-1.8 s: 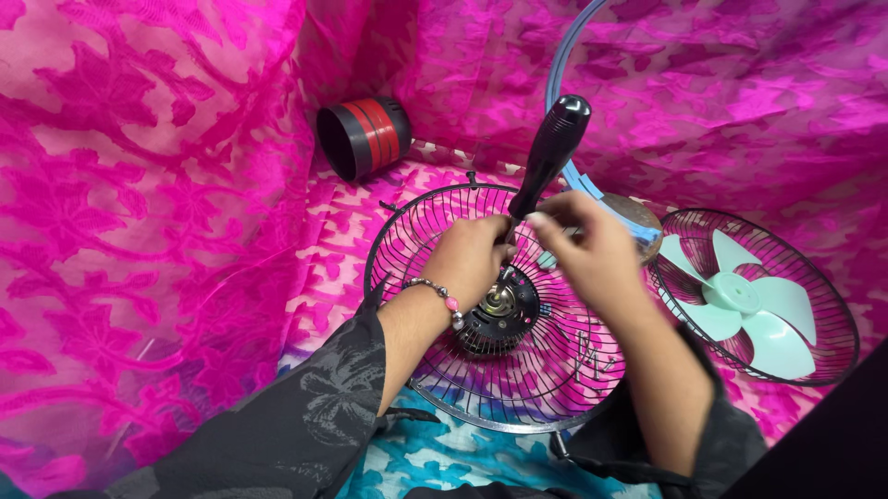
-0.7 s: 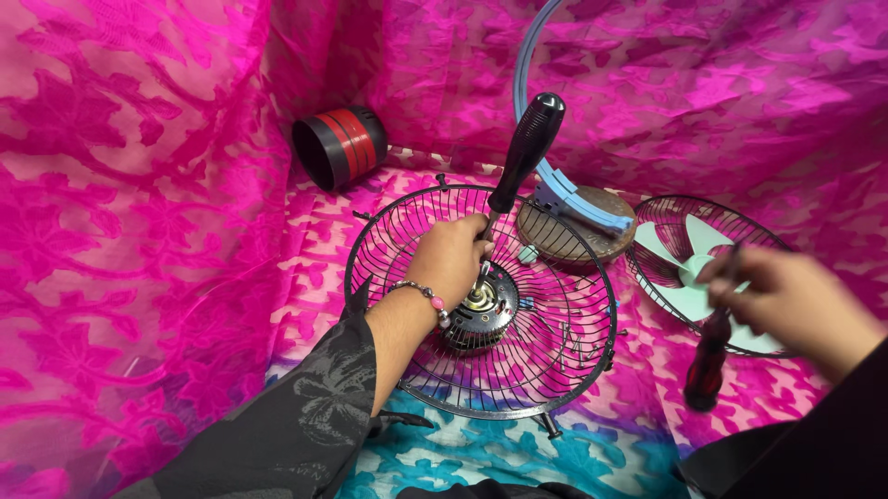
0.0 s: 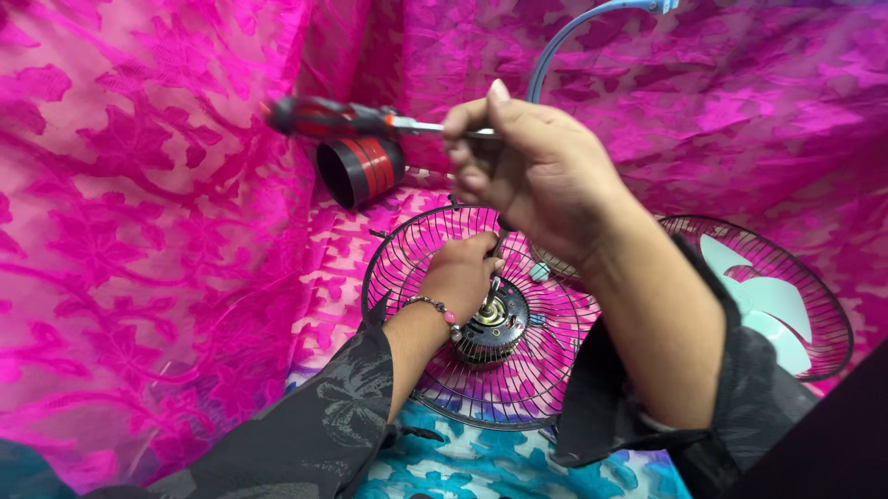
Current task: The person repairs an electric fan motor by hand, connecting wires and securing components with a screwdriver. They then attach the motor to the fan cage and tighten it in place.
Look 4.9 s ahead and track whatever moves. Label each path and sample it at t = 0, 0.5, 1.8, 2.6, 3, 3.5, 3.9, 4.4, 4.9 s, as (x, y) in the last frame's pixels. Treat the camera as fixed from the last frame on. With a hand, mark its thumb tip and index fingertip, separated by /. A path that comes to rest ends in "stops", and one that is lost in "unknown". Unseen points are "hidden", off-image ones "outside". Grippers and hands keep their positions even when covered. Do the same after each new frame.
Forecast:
black-handled screwdriver: (505, 226) (524, 203) (521, 199) (525, 199) stops
red and black screwdriver: (382, 122) (105, 262) (158, 192) (103, 84) (66, 68) (45, 64) (65, 81) (29, 94) (45, 112)
right hand: (492, 73)/(442, 118) (245, 302)/(193, 328) (236, 287)/(201, 288) (221, 208)/(173, 195) (206, 216)/(167, 207) (215, 206)/(176, 205) (225, 207)/(188, 209) (220, 209)/(180, 213) (229, 219)/(194, 211)

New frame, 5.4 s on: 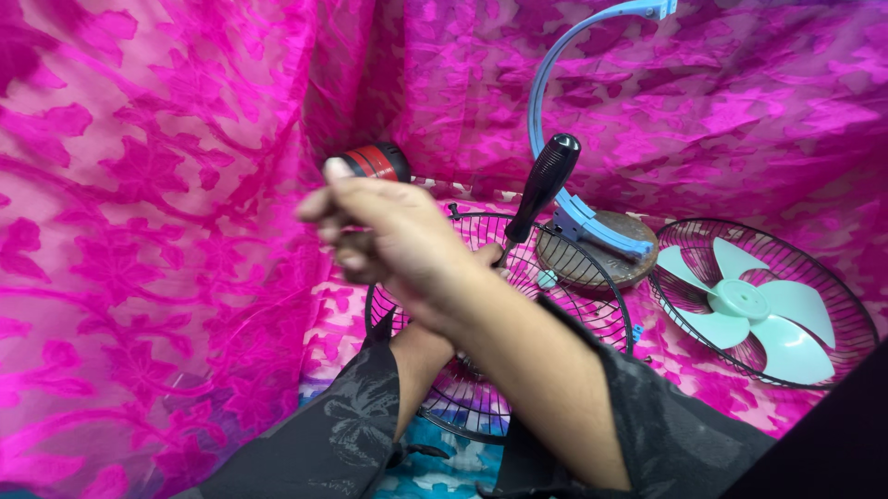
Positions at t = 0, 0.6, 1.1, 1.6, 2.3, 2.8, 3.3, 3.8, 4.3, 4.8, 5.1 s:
black-handled screwdriver: (529, 208) (524, 219) (525, 235) (513, 248) (519, 231) (523, 229) (523, 241) (519, 235) (511, 245) stops
left hand: (504, 267)/(499, 252) (505, 276)/(500, 270) (486, 332)/(488, 286) (492, 334)/(491, 290) (511, 300)/(505, 277) (508, 296)/(502, 280) (509, 297)/(510, 280) (497, 315)/(500, 284) (509, 304)/(502, 295) stops
right hand: (334, 171)/(309, 217) (518, 238)/(528, 198) (509, 265)/(503, 241) (491, 270)/(503, 240) (495, 245)/(495, 229) (506, 261)/(516, 246) (526, 252)/(510, 214) (506, 258)/(513, 219) (490, 260)/(519, 241) (488, 252)/(531, 241) (512, 256)/(494, 231)

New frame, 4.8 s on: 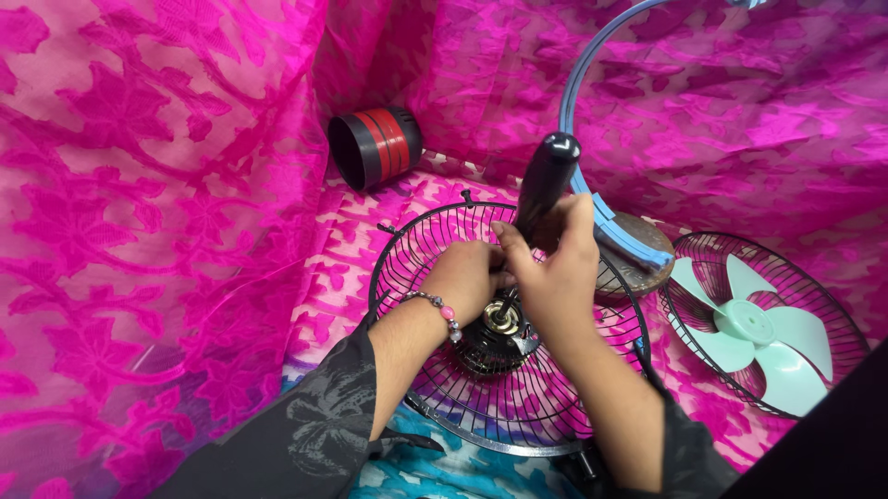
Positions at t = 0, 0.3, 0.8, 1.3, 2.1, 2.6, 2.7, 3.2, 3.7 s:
black-handled screwdriver: (531, 218) (527, 213) (540, 219) (775, 206) (696, 397) (681, 397) (677, 395) (688, 406) (688, 406)
left hand: (512, 279)/(504, 271) (513, 277)/(506, 268) (513, 280)/(508, 271) (497, 288)/(503, 273) (497, 329)/(489, 287) (492, 325)/(484, 287) stops
right hand: (499, 224)/(546, 218) (524, 231)/(509, 202) (525, 239)/(528, 209) (767, 192)/(763, 206) (674, 386)/(690, 382) (663, 390)/(691, 368) (649, 391)/(679, 361) (585, 394)/(592, 383) (603, 343)/(606, 329)

